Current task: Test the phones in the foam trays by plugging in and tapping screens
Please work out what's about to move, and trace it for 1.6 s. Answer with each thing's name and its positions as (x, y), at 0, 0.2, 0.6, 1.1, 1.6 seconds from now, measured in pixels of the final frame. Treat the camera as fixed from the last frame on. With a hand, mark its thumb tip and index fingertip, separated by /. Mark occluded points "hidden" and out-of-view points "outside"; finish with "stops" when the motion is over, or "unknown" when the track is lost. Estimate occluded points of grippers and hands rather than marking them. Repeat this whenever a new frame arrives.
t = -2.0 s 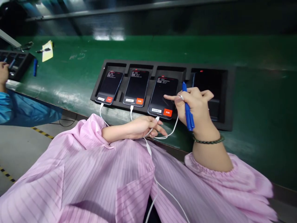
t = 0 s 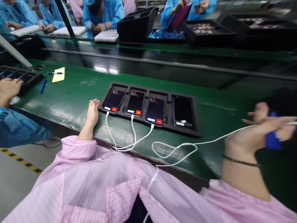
blue pen: (273, 133) (260, 123) (245, 112) (232, 102) (206, 100)
white earphone cable with inline remote: (186, 152) (188, 150) (191, 146) (195, 143) (188, 140)
left hand: (89, 97)/(96, 99) (91, 100)/(94, 100) (85, 91)/(88, 92) (95, 76)/(98, 78) (99, 75)/(99, 80)

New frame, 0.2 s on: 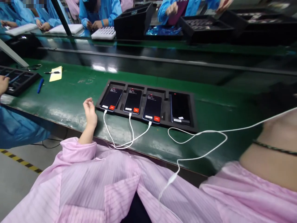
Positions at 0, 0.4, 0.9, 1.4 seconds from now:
blue pen: (254, 117) (241, 107) (228, 98) (203, 96)
white earphone cable with inline remote: (185, 145) (188, 142) (192, 139) (185, 136)
left hand: (88, 99)/(91, 99) (82, 89)/(85, 90) (92, 74)/(95, 76) (96, 73)/(97, 79)

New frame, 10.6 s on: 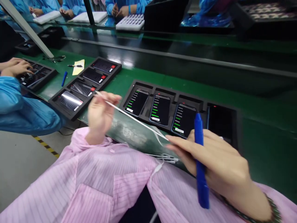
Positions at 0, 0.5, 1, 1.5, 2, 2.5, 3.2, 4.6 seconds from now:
blue pen: (200, 161) (177, 156) (170, 135) (145, 110) (150, 100) (152, 91) (146, 93) (169, 131)
white earphone cable with inline remote: (155, 136) (109, 154) (116, 153) (133, 151) (134, 148) (134, 149) (136, 150) (151, 139)
right hand: (173, 144)/(168, 141) (156, 143)/(152, 147) (152, 129)/(149, 126) (133, 122)/(138, 111) (137, 110)/(144, 102) (139, 96)/(147, 92) (135, 96)/(142, 94) (159, 123)/(152, 127)

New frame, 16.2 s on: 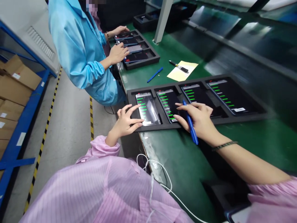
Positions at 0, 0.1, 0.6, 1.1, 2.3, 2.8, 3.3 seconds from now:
blue pen: (190, 123) (190, 123) (189, 123) (189, 124) (186, 121) (218, 114) (231, 101)
left hand: (141, 124)/(143, 121) (141, 124)/(143, 122) (140, 113)/(141, 111) (141, 125)/(140, 120) (168, 114)/(163, 106) (177, 114)/(166, 104) (174, 114)/(166, 104)
right hand: (174, 116)/(175, 111) (174, 116)/(175, 111) (174, 116)/(175, 111) (173, 116)/(173, 112) (175, 112)/(172, 109) (207, 110)/(200, 103) (223, 98)/(221, 90)

